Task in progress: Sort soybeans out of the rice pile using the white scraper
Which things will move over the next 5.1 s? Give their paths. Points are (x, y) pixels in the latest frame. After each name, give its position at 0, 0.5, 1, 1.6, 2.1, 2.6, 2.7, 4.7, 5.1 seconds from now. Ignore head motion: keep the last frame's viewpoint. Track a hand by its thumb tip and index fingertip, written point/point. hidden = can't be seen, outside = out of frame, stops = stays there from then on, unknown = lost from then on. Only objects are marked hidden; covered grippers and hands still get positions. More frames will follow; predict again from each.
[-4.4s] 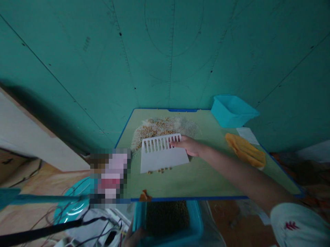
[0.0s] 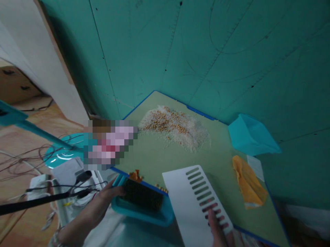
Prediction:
white slotted scraper: hidden (177, 207) (176, 194) (174, 185) (234, 178) (201, 185) (199, 180) (216, 138) (218, 131)
blue plastic tub of beans: (143, 200) (132, 200) (131, 200) (131, 203) (142, 206) (144, 204) stops
left hand: (126, 190)/(132, 176) (119, 190)/(127, 170) (113, 192)/(124, 173) (109, 196)/(120, 178) (122, 198)/(130, 180) (128, 192)/(130, 176) (128, 192)/(130, 176) (122, 193)/(125, 174) (125, 195)/(128, 174)

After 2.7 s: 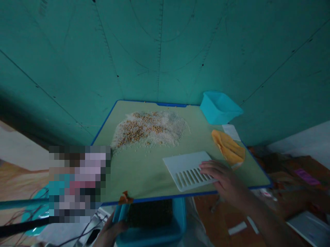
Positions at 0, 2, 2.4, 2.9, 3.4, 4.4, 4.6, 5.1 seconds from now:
white slotted scraper: (190, 170) (192, 124) (189, 119) (175, 127) (171, 132) (161, 140) (162, 144) (163, 153)
left hand: (128, 218)/(126, 200) (124, 222)/(122, 200) (125, 224)/(125, 199) (125, 223)/(123, 200) (125, 226)/(127, 200) (124, 224)/(126, 202) (124, 223)/(126, 201) (124, 219)/(128, 205)
right hand: (218, 179)/(199, 174) (195, 123)/(192, 119) (197, 120)/(192, 118) (184, 127)/(179, 126) (180, 133)/(176, 133) (174, 140)/(168, 139) (176, 144)/(170, 143) (179, 150)/(173, 150)

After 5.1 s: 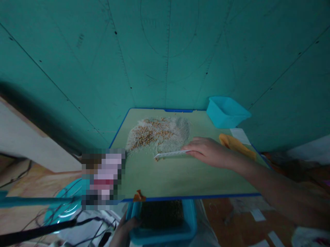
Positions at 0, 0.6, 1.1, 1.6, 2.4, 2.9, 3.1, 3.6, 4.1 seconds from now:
white slotted scraper: (172, 154) (171, 153) (168, 156) (172, 163) (181, 193) (181, 202) (181, 198) (172, 147) (171, 148)
blue plastic tub of beans: (162, 220) (167, 218) (167, 218) (167, 217) (169, 218) (177, 218) (178, 218) (171, 218) (170, 218)
left hand: (137, 217)/(140, 204) (143, 214)/(142, 205) (143, 214)/(143, 203) (142, 213)/(144, 203) (146, 213)/(149, 201) (155, 213)/(157, 199) (156, 214)/(158, 200) (149, 216)/(150, 197) (149, 215)/(148, 194)
right hand: (187, 152)/(181, 152) (186, 151)/(179, 151) (183, 154)/(177, 155) (188, 160)/(182, 161) (203, 191)/(195, 194) (206, 207)/(197, 207) (206, 198)/(196, 198) (186, 149)/(180, 147) (185, 149)/(179, 147)

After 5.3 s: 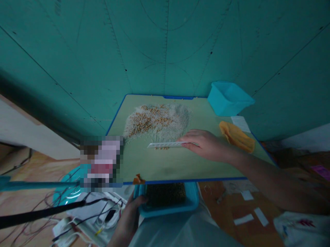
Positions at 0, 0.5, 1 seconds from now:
white slotted scraper: (167, 145) (168, 150) (172, 160)
right hand: (183, 144)/(176, 144) (185, 150)/(178, 149) (189, 160)/(181, 161)

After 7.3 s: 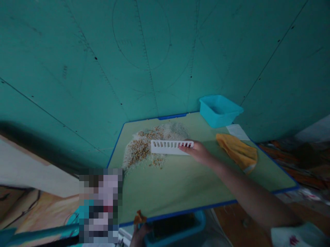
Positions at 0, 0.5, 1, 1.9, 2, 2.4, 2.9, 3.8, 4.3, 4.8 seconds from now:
white slotted scraper: (172, 148) (168, 156) (168, 159) (168, 169) (168, 170) (173, 180) (177, 190) (171, 157) (168, 161) (169, 166)
blue plastic tub of beans: (174, 228) (174, 229) (176, 229) (177, 229) (177, 229) (178, 230) (178, 233) (181, 243) stops
left hand: (142, 209)/(143, 203) (142, 203)/(144, 200) (150, 220)/(147, 211) (153, 226)/(151, 212) (153, 226)/(151, 212) (154, 228)/(151, 214) (154, 233)/(154, 216) outside/(153, 230) outside/(152, 231) outside/(154, 237)
right hand: (179, 149)/(177, 149) (176, 156)/(179, 157) (175, 158)/(176, 159) (175, 165)/(175, 164) (176, 166)/(175, 164) (181, 172)/(180, 171) (186, 179)/(185, 177) (179, 150)/(179, 146) (177, 152)/(177, 149) (176, 155)/(176, 152)

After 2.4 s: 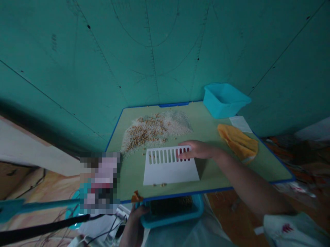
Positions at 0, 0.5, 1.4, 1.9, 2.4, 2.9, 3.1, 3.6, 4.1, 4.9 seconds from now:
white slotted scraper: (170, 165) (173, 175) (169, 144) (166, 148) (166, 153) (170, 168) (172, 170) (177, 172) (173, 168) (174, 157)
blue plastic tub of beans: (171, 210) (172, 212) (174, 220) (173, 221) (172, 221) (172, 220) (172, 220) (172, 220) (172, 220) (167, 220)
left hand: (149, 207)/(147, 195) (149, 211)/(149, 197) (149, 229)/(148, 208) (148, 228)/(148, 209) (149, 226)/(148, 214) (149, 226)/(149, 212) (149, 227)/(149, 211) (149, 227)/(149, 212) (149, 229)/(149, 209) (144, 227)/(142, 203)
right hand: (179, 159)/(178, 158) (183, 165)/(182, 164) (178, 138)/(178, 133) (175, 139)/(176, 136) (175, 142)/(175, 140) (178, 156)/(176, 151) (181, 159)/(177, 154) (187, 163)/(184, 158) (186, 159)/(183, 155) (184, 148)/(183, 143)

